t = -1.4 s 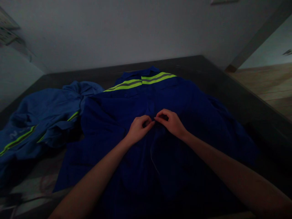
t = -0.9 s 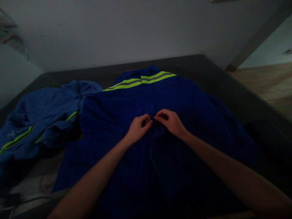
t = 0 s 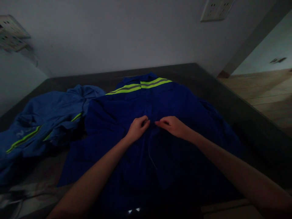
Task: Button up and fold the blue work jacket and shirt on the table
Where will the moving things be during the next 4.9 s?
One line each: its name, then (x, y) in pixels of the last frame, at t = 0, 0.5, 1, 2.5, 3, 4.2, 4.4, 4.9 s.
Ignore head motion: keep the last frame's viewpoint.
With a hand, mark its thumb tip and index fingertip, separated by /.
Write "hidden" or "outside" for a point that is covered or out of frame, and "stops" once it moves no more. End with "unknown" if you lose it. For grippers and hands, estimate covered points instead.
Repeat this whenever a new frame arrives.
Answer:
left hand: (150, 121)/(147, 126) (149, 124)/(150, 118) (154, 155)/(154, 151) (149, 149)/(150, 150) (151, 150)/(151, 150) (154, 151)/(151, 144) (156, 151)/(153, 151) (152, 149)/(152, 153)
right hand: (154, 125)/(160, 130) (172, 136)/(171, 131) (163, 146)/(162, 146) (157, 148)/(151, 145) (158, 144)/(156, 147) (158, 148)/(155, 151) (158, 148)/(155, 151) (157, 149)/(154, 149)

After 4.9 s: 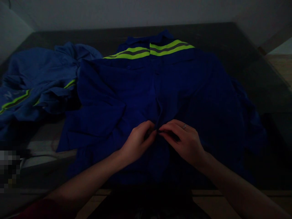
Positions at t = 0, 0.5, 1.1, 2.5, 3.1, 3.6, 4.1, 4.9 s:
left hand: (156, 131)/(155, 135) (155, 130)/(156, 132) (159, 128)/(157, 132) (155, 125)/(151, 131) (158, 126)/(153, 132) (157, 124)/(153, 129) (159, 129)/(157, 129) (158, 129)/(155, 135)
right hand: (162, 132)/(158, 131) (163, 132)/(157, 133) (164, 135)/(158, 137) (160, 132)/(162, 134) (160, 131)/(162, 135) (159, 133)/(162, 136) (162, 126)/(169, 136) (158, 168)/(166, 167)

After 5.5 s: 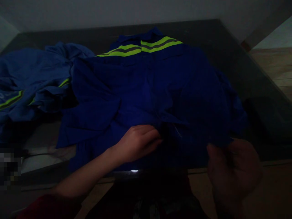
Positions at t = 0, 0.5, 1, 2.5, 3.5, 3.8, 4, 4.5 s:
left hand: (159, 139)/(156, 142) (162, 148)/(160, 144) (162, 143)/(161, 146) (157, 135)/(158, 135) (156, 136)/(161, 137) (155, 133)/(160, 132) (155, 137)/(160, 136) (159, 139)/(156, 142)
right hand: (205, 143)/(208, 141) (176, 124)/(173, 121) (178, 124)/(180, 120) (166, 137)/(163, 133) (161, 137)/(165, 136) (164, 135)/(164, 135) (164, 136)/(165, 138) (165, 138)/(165, 141)

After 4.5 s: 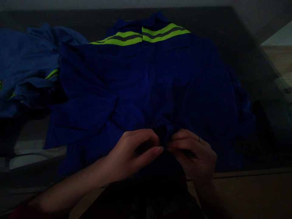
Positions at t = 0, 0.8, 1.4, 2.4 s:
left hand: (160, 147)/(157, 150) (165, 147)/(151, 156) (166, 153)/(157, 160) (166, 149)/(156, 155)
right hand: (167, 145)/(166, 149) (169, 153)/(166, 155) (167, 158)/(165, 169) (167, 160)/(162, 164)

